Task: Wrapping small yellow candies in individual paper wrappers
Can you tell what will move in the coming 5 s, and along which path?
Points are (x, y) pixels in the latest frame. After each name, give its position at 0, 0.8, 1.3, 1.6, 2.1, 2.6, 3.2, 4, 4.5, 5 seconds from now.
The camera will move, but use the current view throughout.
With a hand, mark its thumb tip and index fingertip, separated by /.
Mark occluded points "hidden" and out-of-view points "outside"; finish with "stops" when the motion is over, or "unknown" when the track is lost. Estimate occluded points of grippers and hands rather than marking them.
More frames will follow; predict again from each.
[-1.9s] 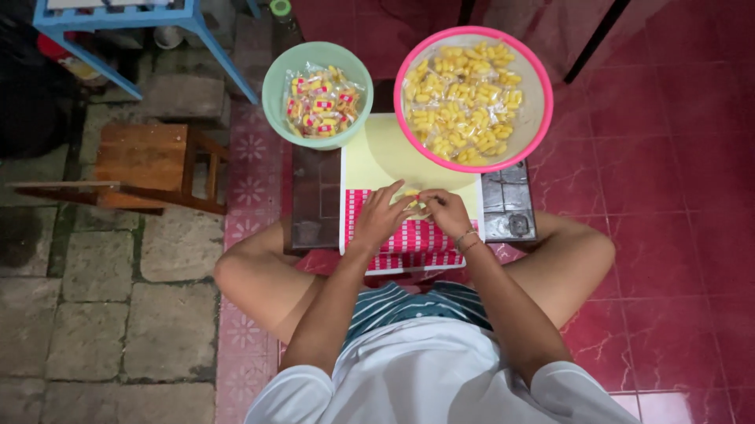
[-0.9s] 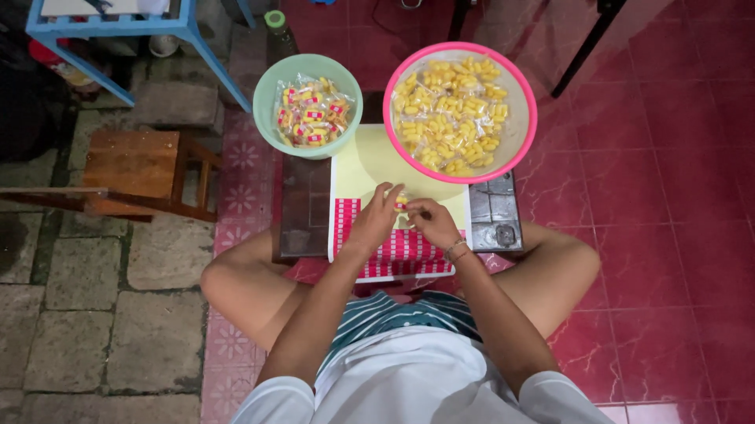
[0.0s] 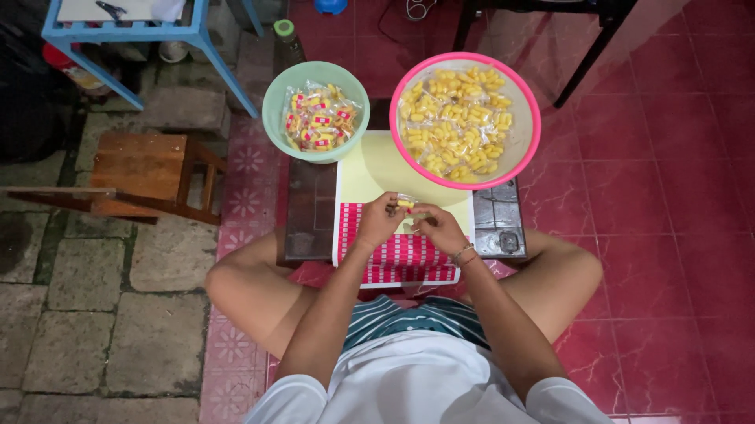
clear packet of yellow candies: (405, 204) (404, 206) (403, 204) (402, 200) (407, 199) (412, 208) (411, 207) (388, 185) (304, 124) hidden
left hand: (405, 211)/(403, 200) (407, 212)/(403, 200) (406, 209)/(401, 197) (406, 205)/(399, 190) (411, 207)/(403, 189) (414, 212)/(408, 192) (406, 211)/(403, 189) (390, 191)/(380, 178) (306, 131)/(303, 118) (332, 176)/(332, 158)
right hand: (416, 222)/(410, 208) (419, 222)/(410, 208) (417, 224)/(409, 207) (417, 220)/(409, 200) (415, 217)/(414, 202) (416, 215)/(416, 211) (419, 216)/(416, 212) (424, 203)/(420, 200) (423, 202)/(420, 201) (417, 213)/(412, 214)

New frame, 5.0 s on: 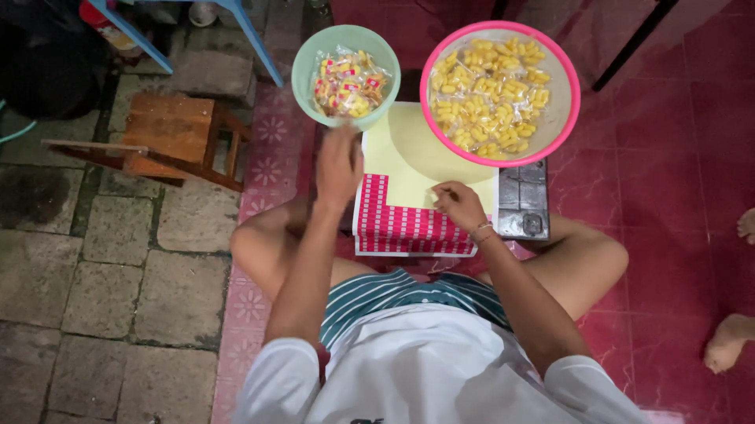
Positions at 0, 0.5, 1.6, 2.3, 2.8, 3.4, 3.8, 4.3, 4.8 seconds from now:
clear packet of yellow candies: hidden (483, 105) (458, 181) (430, 188) stops
left hand: (356, 146)/(357, 127) (377, 191)/(376, 168) (381, 187)/(388, 181) (384, 183)/(386, 181) stops
right hand: (438, 190)/(433, 190) (476, 105)/(480, 90) (445, 189)/(460, 167) (425, 200)/(430, 174) (429, 194)/(433, 174) (433, 192)/(435, 174) stops

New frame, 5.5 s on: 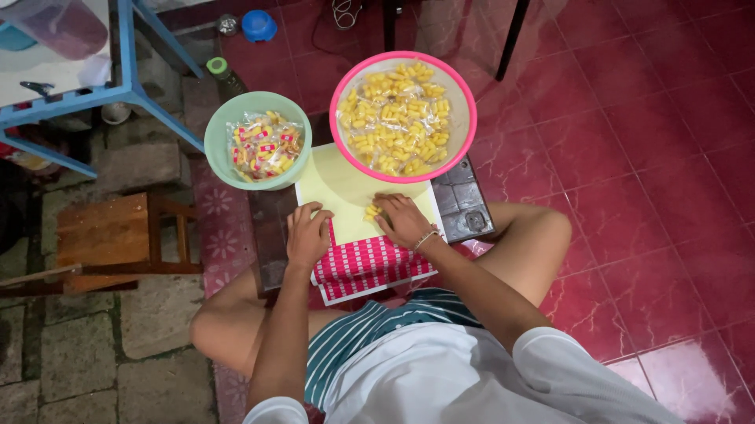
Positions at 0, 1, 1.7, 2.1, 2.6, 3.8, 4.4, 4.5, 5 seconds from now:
clear packet of yellow candies: (372, 213) (372, 213) (372, 213) (372, 214) (378, 209) (380, 208) (388, 198) stops
small red label sticker: hidden hidden hidden hidden (336, 207) (388, 200) stops
left hand: (326, 222)/(331, 219) (333, 222)/(329, 217) (331, 223)/(325, 219) (327, 221)/(321, 221) (344, 222)/(343, 200) (389, 219)/(381, 194) (394, 212)/(389, 186) stops
right hand: (375, 217)/(373, 203) (376, 216)/(374, 203) (375, 218)/(373, 204) (376, 217)/(372, 203) (387, 212)/(383, 202) (394, 199)/(396, 199) stops

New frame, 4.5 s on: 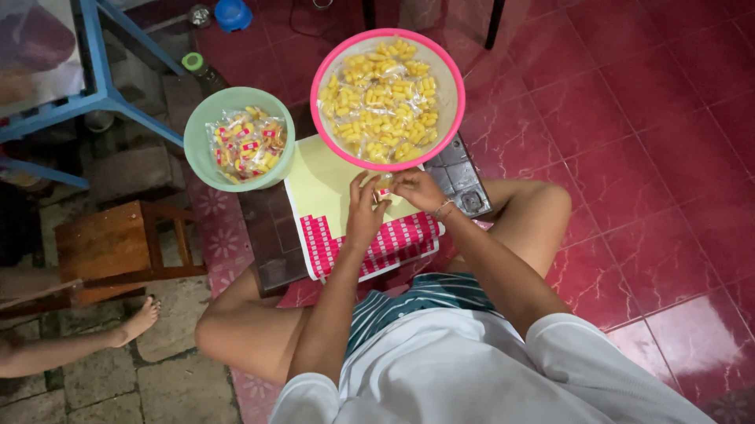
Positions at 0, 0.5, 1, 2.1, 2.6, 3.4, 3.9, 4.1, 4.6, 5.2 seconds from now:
left hand: (390, 203)/(379, 178) (389, 200)/(379, 179) (391, 200)/(380, 180) (390, 201)/(379, 182) (391, 201)/(385, 187) (382, 197)/(383, 193) (381, 194)/(382, 182) (379, 194)/(381, 183) (380, 194)/(379, 184) (375, 193)/(372, 177)

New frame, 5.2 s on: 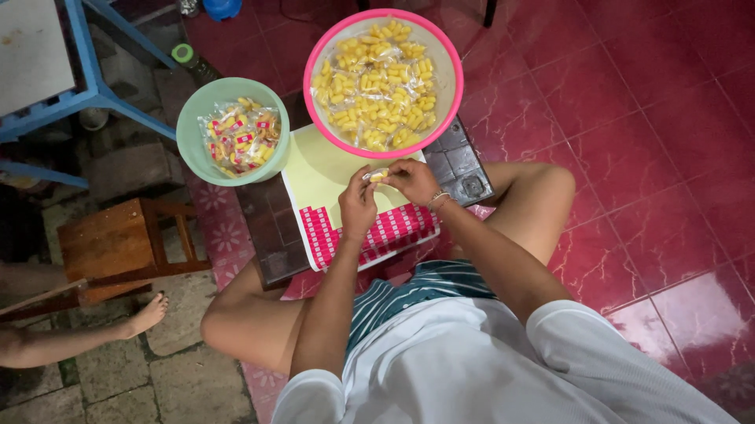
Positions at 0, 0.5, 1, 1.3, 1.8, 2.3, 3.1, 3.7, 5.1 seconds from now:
clear packet of yellow candies: (377, 175) (377, 177) (377, 176) (380, 176) (375, 178) (375, 173) (267, 160) hidden hidden
left hand: (371, 184)/(367, 167) (376, 184)/(370, 160) (378, 184)/(370, 162) (378, 185)/(371, 163) (383, 182)/(376, 168) (381, 183)/(379, 166) (278, 165)/(264, 152) (222, 153)/(212, 109) (322, 224)/(317, 203)
right hand: (383, 181)/(384, 173) (384, 180)/(384, 175) (384, 184)/(386, 176) (386, 182)/(387, 177) (385, 184)/(385, 178) (383, 177)/(384, 172) (386, 180)/(384, 172) (386, 210)/(376, 193) (378, 164)/(370, 138)

